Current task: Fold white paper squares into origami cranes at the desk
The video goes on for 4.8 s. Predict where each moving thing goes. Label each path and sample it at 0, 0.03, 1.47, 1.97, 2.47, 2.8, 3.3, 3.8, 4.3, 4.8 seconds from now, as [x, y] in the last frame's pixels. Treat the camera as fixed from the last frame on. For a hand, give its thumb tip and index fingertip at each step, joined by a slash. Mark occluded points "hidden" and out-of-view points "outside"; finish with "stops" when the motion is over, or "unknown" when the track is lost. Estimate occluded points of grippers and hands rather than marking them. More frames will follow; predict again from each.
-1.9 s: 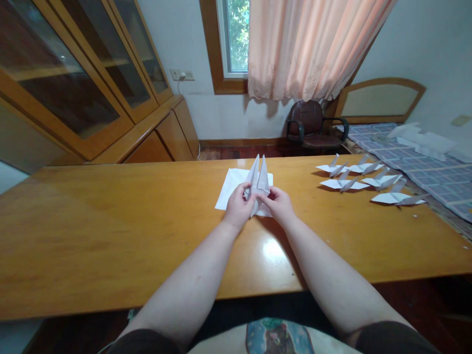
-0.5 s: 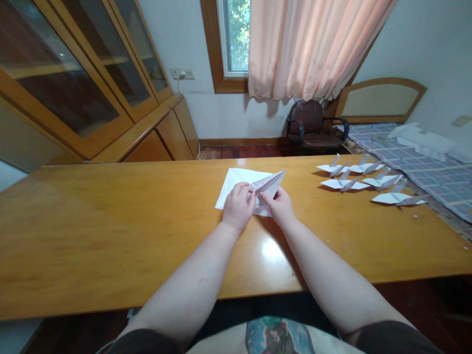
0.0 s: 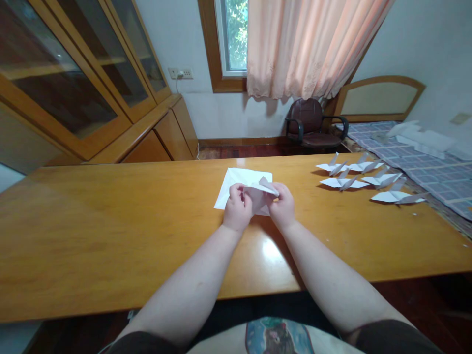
white paper crane / creased square: [259, 194] [259, 194] [262, 192] [263, 193] [258, 194] [259, 191] [257, 191] [257, 203] [256, 201] [259, 205]
left hand: [248, 194]/[246, 186] [249, 194]/[246, 184] [252, 199]/[257, 191] [250, 199]/[257, 190] [243, 189]/[246, 186] [248, 188]/[248, 184] [252, 190]/[246, 178] unknown
right hand: [264, 193]/[263, 189] [263, 194]/[262, 189] [266, 188]/[269, 182] [263, 192]/[267, 186] [273, 185]/[270, 186] [274, 186]/[272, 184] [272, 189]/[267, 186] [267, 200]/[259, 190] [263, 198]/[259, 191] [259, 199]/[256, 196]

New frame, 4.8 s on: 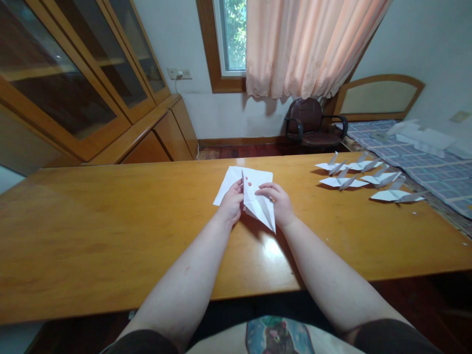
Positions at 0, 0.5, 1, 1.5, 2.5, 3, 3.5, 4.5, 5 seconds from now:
left hand: [253, 195]/[248, 180] [248, 185]/[248, 182] [233, 180]/[234, 178] [250, 190]/[234, 181] [227, 189]/[224, 186] [241, 198]/[241, 188] [252, 202]/[247, 189] [247, 218]/[243, 200] [231, 197]/[232, 186]
right hand: [258, 198]/[255, 196] [261, 194]/[262, 193] [270, 189]/[269, 191] [276, 191]/[269, 185] [276, 179]/[283, 194] [271, 190]/[274, 180] [260, 190]/[268, 179] [261, 205]/[267, 190] [272, 192]/[272, 186]

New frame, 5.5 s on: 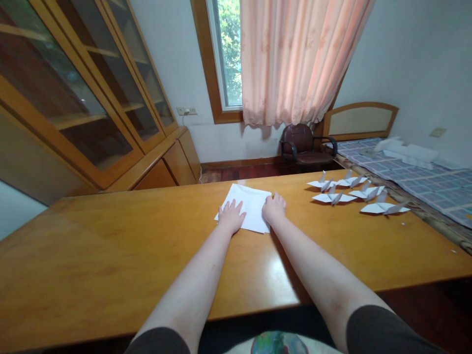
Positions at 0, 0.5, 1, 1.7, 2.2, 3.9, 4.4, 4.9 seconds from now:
stack of white paper squares: [244, 209] [245, 217] [246, 220] [248, 219] [246, 218] stops
white paper crane: [384, 208] [384, 208] [384, 208] [384, 208] [384, 208] [378, 198] [260, 202] [257, 206]
left hand: [245, 213]/[242, 203] [238, 220]/[229, 210] [238, 235]/[232, 225] [260, 226]/[255, 210] [260, 224]/[245, 208] [250, 214]/[247, 201] [260, 210]/[252, 199] [257, 207]/[248, 196]
right hand: [266, 203]/[266, 201] [267, 204]/[268, 199] [272, 213]/[271, 210] [268, 211]/[269, 209] [252, 206]/[253, 196] [376, 199]/[373, 202] [264, 208]/[265, 213] [256, 210]/[257, 211]

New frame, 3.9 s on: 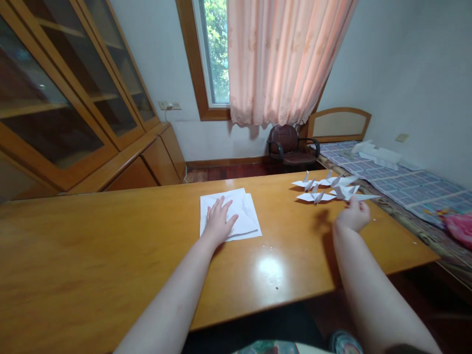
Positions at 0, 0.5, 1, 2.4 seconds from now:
white paper crane: [353, 196] [244, 202] stops
left hand: [235, 214]/[231, 201] [244, 210]/[237, 198] [242, 207]/[233, 196] [232, 205]/[234, 204]
right hand: [352, 197]/[349, 199] [249, 207]/[249, 213] [241, 210]/[242, 211] [246, 209]/[245, 208]

